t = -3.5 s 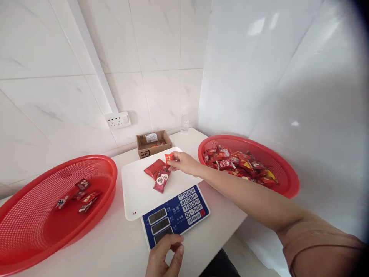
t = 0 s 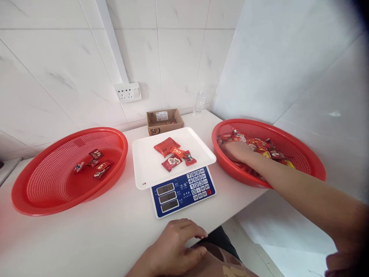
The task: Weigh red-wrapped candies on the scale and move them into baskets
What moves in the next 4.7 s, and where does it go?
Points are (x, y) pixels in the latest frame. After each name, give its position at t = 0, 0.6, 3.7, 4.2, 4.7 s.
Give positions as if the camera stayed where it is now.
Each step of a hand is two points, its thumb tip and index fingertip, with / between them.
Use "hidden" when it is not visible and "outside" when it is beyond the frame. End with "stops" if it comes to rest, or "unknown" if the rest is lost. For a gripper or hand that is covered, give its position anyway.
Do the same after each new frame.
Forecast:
small orange-red candy: hidden (233, 130) (186, 135) stops
red packet with pale print: hidden hidden (224, 131) (201, 126) (182, 149)
right hand: (221, 150)/(223, 153) (235, 127)/(230, 125) (227, 130)/(224, 132) (205, 127)/(202, 127) (185, 140)/(181, 139)

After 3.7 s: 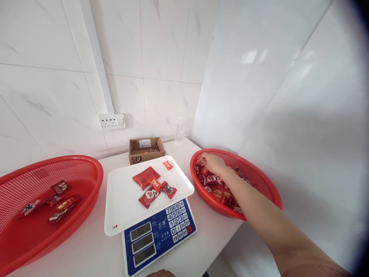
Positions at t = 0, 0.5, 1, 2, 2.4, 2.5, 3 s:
small orange-red candy: (168, 165) (168, 165) (166, 166) (215, 185) (215, 191) stops
red packet with pale print: (201, 162) (180, 159) (165, 180) stops
red plastic basket: (43, 209) (43, 209) (43, 209) (43, 209) (43, 209) (43, 209) outside
right hand: (204, 161)/(202, 162) (183, 159)/(181, 159) (166, 171)/(162, 169) (213, 189)/(213, 184) (212, 189)/(212, 188) (211, 189)/(211, 188) (213, 189)/(210, 184)

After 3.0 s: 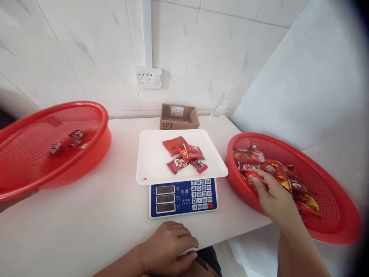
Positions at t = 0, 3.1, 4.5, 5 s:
left hand: (193, 256)/(197, 251) (148, 139)/(144, 127) (147, 143)/(141, 129) (205, 168)/(208, 151)
right hand: (254, 178)/(250, 171) (249, 180)/(240, 171) stops

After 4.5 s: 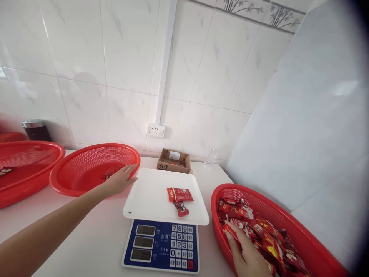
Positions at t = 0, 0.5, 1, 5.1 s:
red packet with pale print: (183, 195) (188, 192) (180, 181) (103, 181)
left hand: (142, 178)/(142, 166) (187, 212)/(193, 195) (174, 183)/(183, 181) unknown
right hand: (228, 234)/(224, 225) (229, 234)/(224, 224) (230, 234)/(224, 224) (236, 201)/(239, 198)

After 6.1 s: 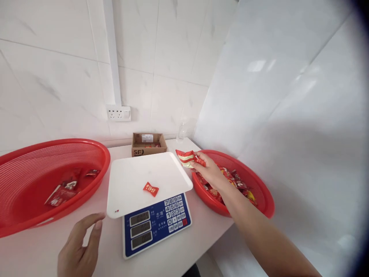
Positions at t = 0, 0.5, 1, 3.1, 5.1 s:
small orange-red candy: (200, 161) (184, 173) (167, 186) (169, 183) (169, 183)
puffy red and white packet: (186, 158) (150, 179) (148, 172) stops
right hand: (190, 161)/(188, 155) (168, 177)/(163, 172) (171, 181)/(169, 165) (213, 170)/(214, 161) (215, 177)/(213, 170)

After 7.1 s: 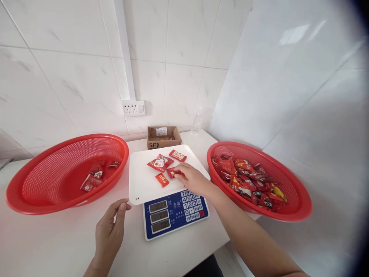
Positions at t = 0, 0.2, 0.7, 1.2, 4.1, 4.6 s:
puffy red and white packet: (160, 162) (160, 162) (160, 162) (160, 162) (160, 162) (171, 162)
right hand: (175, 173)/(170, 173) (178, 166)/(174, 157) (208, 171)/(205, 161) (221, 179)/(216, 176) stops

